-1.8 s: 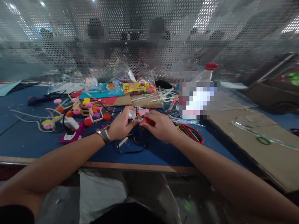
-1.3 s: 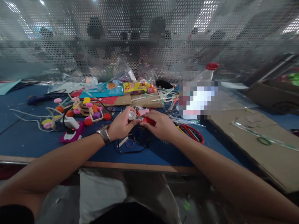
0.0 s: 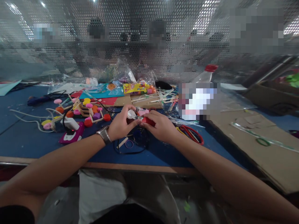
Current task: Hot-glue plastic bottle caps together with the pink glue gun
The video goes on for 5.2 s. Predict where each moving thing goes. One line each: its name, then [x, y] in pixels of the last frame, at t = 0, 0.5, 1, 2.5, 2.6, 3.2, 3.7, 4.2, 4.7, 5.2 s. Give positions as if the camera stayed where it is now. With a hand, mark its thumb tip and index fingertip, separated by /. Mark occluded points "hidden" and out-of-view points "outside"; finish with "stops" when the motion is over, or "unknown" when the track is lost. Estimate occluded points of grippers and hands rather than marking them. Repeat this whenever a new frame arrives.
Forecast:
left hand: [143, 120]/[135, 111] [144, 122]/[134, 114] [144, 120]/[134, 118] [143, 121]/[135, 114] [143, 121]/[135, 114] [143, 121]/[136, 111] [142, 120]/[135, 113] [142, 120]/[135, 115] [138, 115]/[133, 111] [141, 118]/[136, 112]
right hand: [141, 123]/[140, 117] [139, 125]/[138, 120] [139, 125]/[139, 119] [140, 125]/[140, 121] [140, 125]/[139, 120] [140, 124]/[141, 121] [141, 124]/[144, 123] stops

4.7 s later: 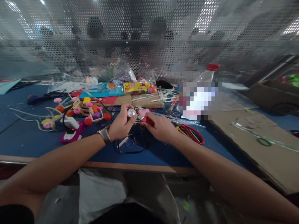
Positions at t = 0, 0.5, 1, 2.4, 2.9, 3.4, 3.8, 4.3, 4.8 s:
red utility knife: [148, 120] [147, 121] [147, 121] [162, 124] [156, 116] [154, 118] [155, 117] [151, 120] [150, 121]
white bottle cap: [132, 113] [133, 112] [132, 115] [136, 125] [131, 123] [132, 124] [132, 124] [132, 125] hidden
white bottle cap: hidden hidden hidden [162, 130] [149, 121] [144, 123] [137, 117] [133, 111] [132, 112]
thin white plastic cap ring: hidden [136, 117] [137, 120] [142, 138] stops
left hand: [138, 115]/[134, 110] [141, 117]/[136, 111] [140, 116]/[136, 113] [140, 131]/[140, 125] [136, 128]/[134, 123] [145, 127]/[142, 123] [142, 120]/[138, 115] [136, 110]/[137, 110] [143, 121]/[137, 111]
right hand: [141, 122]/[145, 122] [141, 123]/[145, 123] [141, 122]/[145, 123] [160, 135]/[160, 129] [147, 125]/[149, 114] [144, 128]/[144, 117] [143, 124]/[144, 114] [144, 122]/[141, 116] [142, 123]/[141, 119]

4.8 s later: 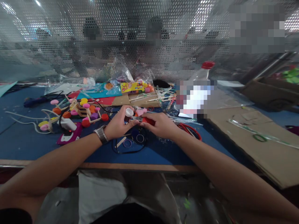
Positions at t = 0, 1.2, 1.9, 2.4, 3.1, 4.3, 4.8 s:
left hand: [140, 121]/[134, 111] [139, 121]/[134, 110] [138, 122]/[133, 116] [139, 120]/[134, 117] [140, 119]/[132, 112] [139, 119]/[131, 105] [140, 119]/[131, 111]
right hand: [140, 123]/[139, 119] [139, 123]/[141, 121] [138, 124]/[140, 121] [138, 124]/[139, 120] [139, 122]/[138, 118] [140, 122]/[136, 113] [139, 125]/[135, 115]

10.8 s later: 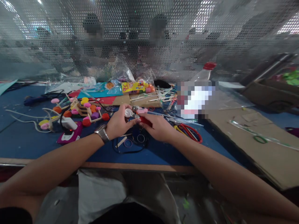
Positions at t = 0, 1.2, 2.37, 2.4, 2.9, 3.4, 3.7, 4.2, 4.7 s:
right hand: [140, 123]/[136, 115] [139, 124]/[136, 115] [137, 127]/[136, 122] [138, 127]/[136, 122] [139, 125]/[135, 116] [138, 124]/[136, 116] [139, 124]/[136, 116] [140, 122]/[137, 115] [138, 125]/[136, 118]

